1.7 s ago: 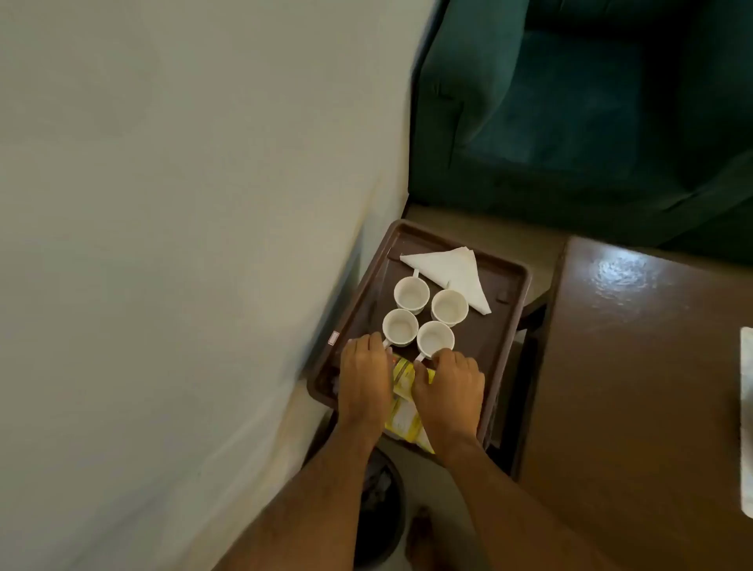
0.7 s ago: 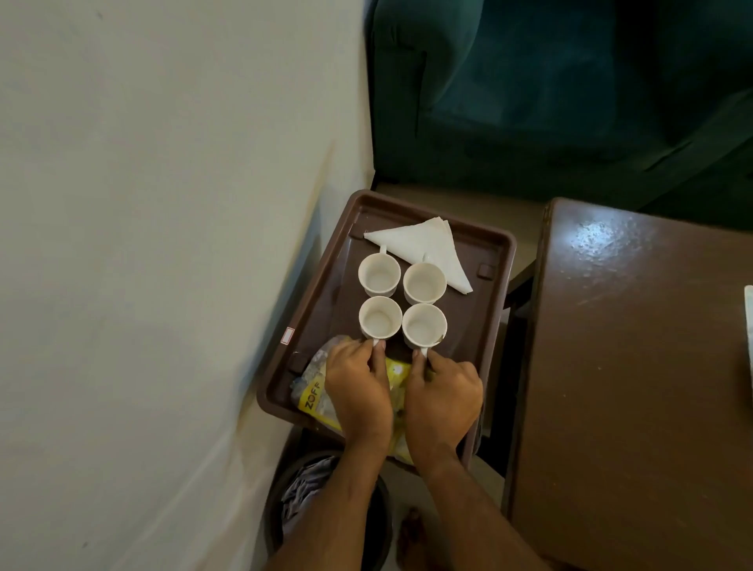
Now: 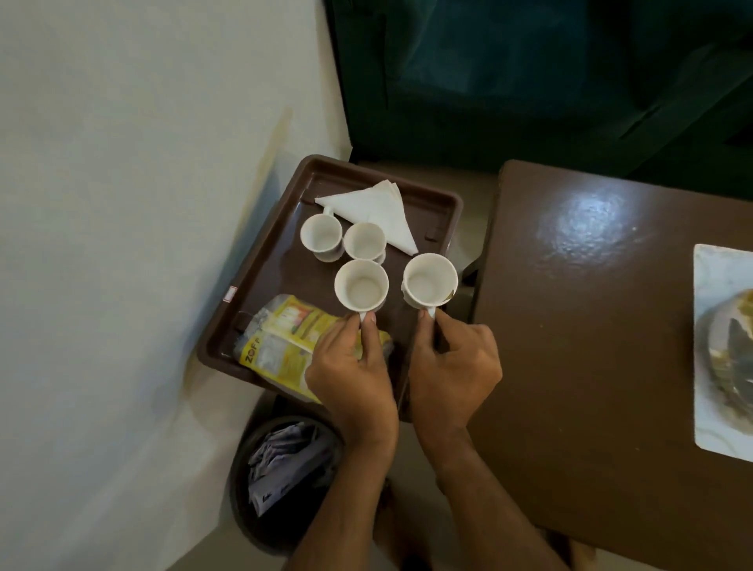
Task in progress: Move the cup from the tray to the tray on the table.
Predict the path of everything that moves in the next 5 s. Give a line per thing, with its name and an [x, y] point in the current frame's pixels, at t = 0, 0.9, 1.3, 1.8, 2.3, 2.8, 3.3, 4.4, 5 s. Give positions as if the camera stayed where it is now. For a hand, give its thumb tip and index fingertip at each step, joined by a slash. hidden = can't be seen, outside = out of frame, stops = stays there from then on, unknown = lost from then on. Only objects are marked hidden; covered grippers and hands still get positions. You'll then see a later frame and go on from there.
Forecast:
white cup: [361, 286] outside outside outside stops
white cup: [429, 281] outside outside outside outside stops
left hand: [366, 315]/[367, 315] outside outside outside outside outside [683, 363]/[641, 325] [323, 231]/[329, 202] [298, 251]/[301, 232]
right hand: [430, 315]/[427, 327] outside outside outside outside outside [732, 367]/outside [386, 257]/[360, 211] [387, 261]/[393, 243]

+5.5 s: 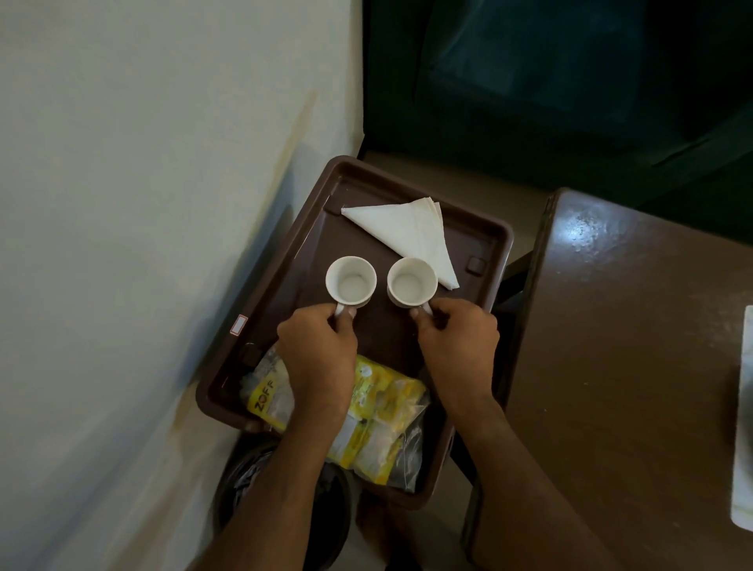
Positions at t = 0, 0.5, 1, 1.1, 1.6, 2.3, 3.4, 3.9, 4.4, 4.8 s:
white cup: [351, 281] [367, 289] [514, 331] [578, 351] outside outside outside outside outside outside
white cup: [412, 283] [428, 289] [589, 330] [657, 352] outside outside outside outside outside outside
left hand: [346, 303]/[348, 323] [368, 311]/[369, 313] [488, 349]/[487, 363] [544, 368]/[538, 381] outside outside outside outside outside outside
right hand: [417, 307]/[421, 324] [431, 313]/[429, 323] [566, 351]/[558, 365] [624, 370]/[613, 378] outside outside outside outside outside outside

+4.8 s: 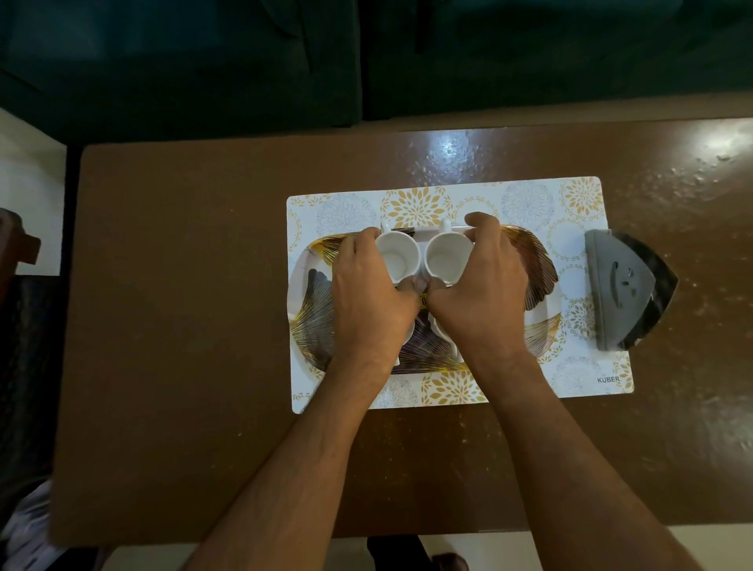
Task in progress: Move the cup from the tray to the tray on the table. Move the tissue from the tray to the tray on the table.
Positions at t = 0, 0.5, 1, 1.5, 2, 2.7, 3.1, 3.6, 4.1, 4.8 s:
white cup: [408, 334] [398, 327] [388, 319] [398, 315] stops
white cup: [440, 332] [440, 332] [459, 318] stops
left hand: [420, 273]/[378, 230] [415, 274]/[372, 226] [418, 340]/[374, 300] [418, 337]/[385, 296] [421, 336]/[390, 295] [408, 321]/[363, 280] [250, 327]/[216, 282] outside outside outside
right hand: [430, 278]/[471, 219] [431, 276]/[477, 217] [427, 329]/[480, 282] [440, 331]/[476, 292] [440, 333]/[477, 292] [426, 323]/[478, 283] [287, 309]/[334, 260] outside outside outside

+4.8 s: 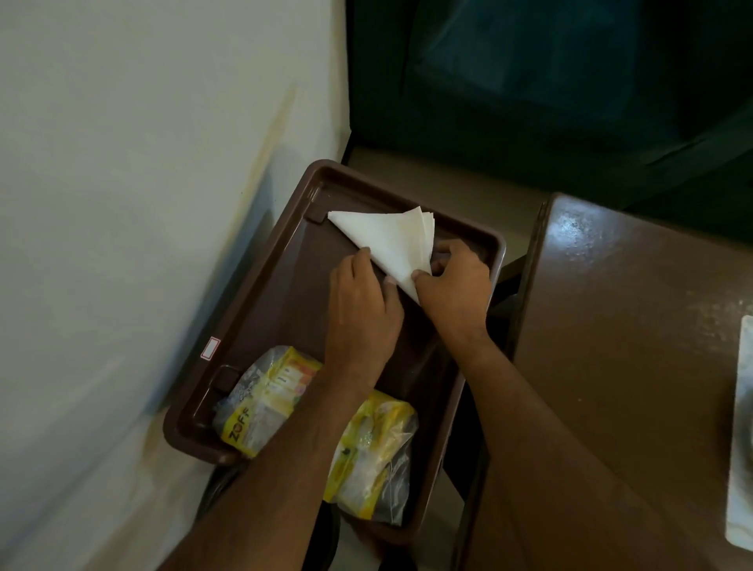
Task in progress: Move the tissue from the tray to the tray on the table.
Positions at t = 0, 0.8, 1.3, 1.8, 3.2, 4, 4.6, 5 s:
folded white tissue: [393, 241] [403, 266] [441, 287] [568, 334] outside outside outside outside
left hand: [389, 276]/[368, 250] [385, 271]/[391, 258] [429, 290]/[435, 284] [552, 328]/[566, 330] outside outside outside outside
right hand: [419, 273]/[437, 248] [425, 262]/[434, 250] [469, 280]/[478, 263] [631, 328]/[629, 317] outside outside outside outside

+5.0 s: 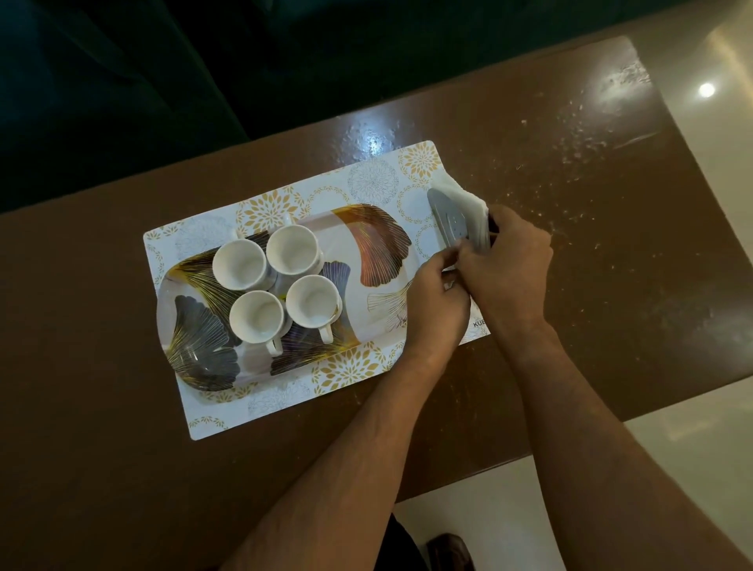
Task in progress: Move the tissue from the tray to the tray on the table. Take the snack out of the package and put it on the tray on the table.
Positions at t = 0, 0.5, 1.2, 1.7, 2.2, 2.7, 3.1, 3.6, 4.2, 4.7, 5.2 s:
left hand: [461, 268]/[464, 246] [448, 271]/[452, 249] [386, 268]/[383, 236] [29, 352]/[23, 308] outside outside outside outside outside outside outside
right hand: [466, 243]/[472, 224] [453, 242]/[461, 227] [420, 236]/[461, 192] [95, 328]/[105, 271] outside outside outside outside outside outside outside

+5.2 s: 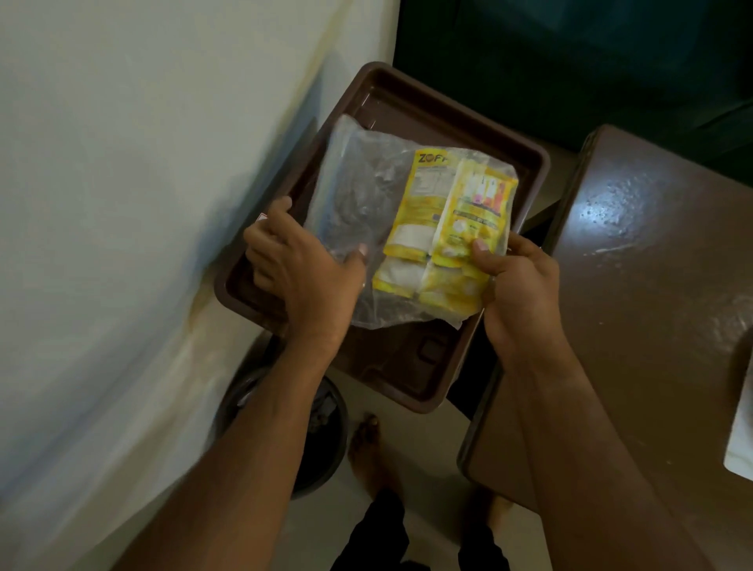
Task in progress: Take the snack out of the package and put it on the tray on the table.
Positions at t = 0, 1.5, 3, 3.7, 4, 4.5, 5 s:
clear plastic bag of yellow snack packets: [409, 227] [414, 229] [436, 266] [442, 247] [445, 252] [440, 248] [417, 217]
left hand: [365, 249]/[294, 210] [421, 305]/[414, 265] [376, 254]/[296, 204] [360, 265]/[284, 193] [359, 253]/[321, 235] [383, 248]/[322, 201] [342, 195]/[320, 210]
right hand: [469, 249]/[479, 234] [517, 237]/[528, 243] [518, 230]/[563, 193] [532, 227]/[563, 192] [528, 243]/[577, 190] [492, 250]/[544, 204] [506, 199]/[530, 202]

